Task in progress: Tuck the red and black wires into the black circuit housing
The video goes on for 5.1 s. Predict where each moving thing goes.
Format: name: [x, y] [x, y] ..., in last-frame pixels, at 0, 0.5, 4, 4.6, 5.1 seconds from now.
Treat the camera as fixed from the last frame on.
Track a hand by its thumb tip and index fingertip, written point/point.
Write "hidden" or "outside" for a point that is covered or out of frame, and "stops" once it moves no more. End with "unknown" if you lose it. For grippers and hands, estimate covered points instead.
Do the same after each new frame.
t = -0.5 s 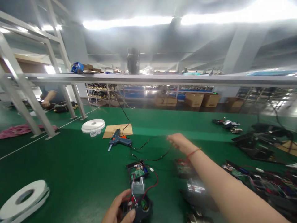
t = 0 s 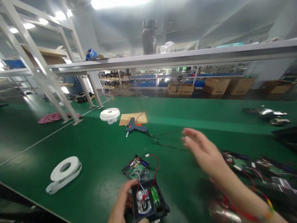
black circuit housing with metal valve, wires and circuit board: [148, 201] [152, 209] [160, 212] [155, 214] [155, 209]
left hand: [141, 211]/[135, 181] [139, 213]/[135, 184] [131, 180]/[139, 165] [130, 177]/[145, 167] [132, 174]/[141, 161]
right hand: [184, 138]/[183, 132] [155, 183]/[152, 173] [146, 213]/[135, 190] [150, 210]/[135, 189] [152, 211]/[136, 187]

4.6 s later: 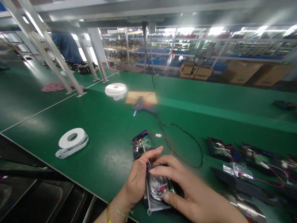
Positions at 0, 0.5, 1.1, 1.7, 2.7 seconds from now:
left hand: [143, 160]/[159, 151] [145, 157]/[155, 144] [166, 203]/[150, 140] [159, 188]/[148, 143] [149, 178]/[150, 144]
right hand: [164, 195]/[149, 174] [166, 196]/[151, 172] [152, 154]/[150, 161] [153, 158]/[151, 163] [152, 154]/[152, 158]

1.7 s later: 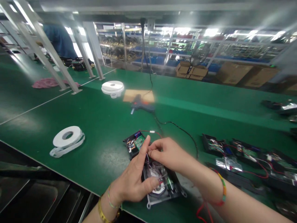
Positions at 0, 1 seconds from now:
left hand: [158, 182]/[147, 140] [148, 173]/[149, 141]

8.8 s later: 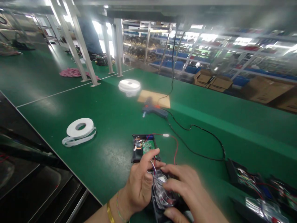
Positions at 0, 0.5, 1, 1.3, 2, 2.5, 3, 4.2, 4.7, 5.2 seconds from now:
black circuit housing with metal valve, wires and circuit board: [166, 195] [165, 193] [165, 193] [166, 195] [168, 201] [169, 205] [171, 206] outside [183, 222] [179, 218]
left hand: [150, 176]/[158, 150] [153, 165]/[159, 152] [153, 166]/[160, 154] [167, 183]/[162, 155] [147, 161]/[154, 150] [150, 181]/[151, 163] [152, 183]/[155, 164] [177, 200]/[166, 172] [175, 198]/[162, 170] [170, 195]/[156, 165]
right hand: [166, 208]/[163, 187] [166, 216]/[162, 192] [167, 215]/[162, 194] [168, 214]/[163, 193] [170, 215]/[166, 198] [174, 218]/[168, 203] [173, 210]/[168, 204] [194, 220]/[182, 190] outside/[179, 190] outside/[182, 205]

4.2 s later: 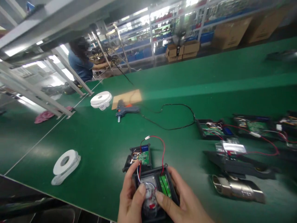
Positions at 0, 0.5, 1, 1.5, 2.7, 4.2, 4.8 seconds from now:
black circuit housing with metal valve, wires and circuit board: [155, 195] [155, 194] [152, 193] [152, 191] [155, 188] [167, 187] [168, 188]
left hand: [141, 181]/[138, 162] [141, 180]/[135, 161] [139, 179]/[130, 160] [138, 175]/[129, 158] [145, 175]/[135, 158] [155, 194]/[150, 167] [153, 190]/[150, 166]
right hand: [156, 189]/[155, 169] [154, 217]/[154, 170] [154, 215]/[156, 181] [155, 214]/[157, 180] [154, 203]/[157, 178] [165, 173]/[170, 167] [164, 175]/[170, 170]

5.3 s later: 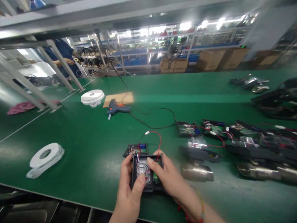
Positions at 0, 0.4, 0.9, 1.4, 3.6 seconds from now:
black circuit housing with metal valve, wires and circuit board: [147, 172] [147, 171] [145, 165] [145, 167] [152, 165]
left hand: [140, 170]/[133, 155] [139, 168]/[133, 156] [141, 163]/[133, 152] [137, 149]/[135, 148] [147, 145]/[146, 141]
right hand: [147, 158]/[150, 162] [150, 158]/[149, 161] [146, 156]/[145, 154] [147, 156]/[145, 154] [149, 154]/[148, 151]

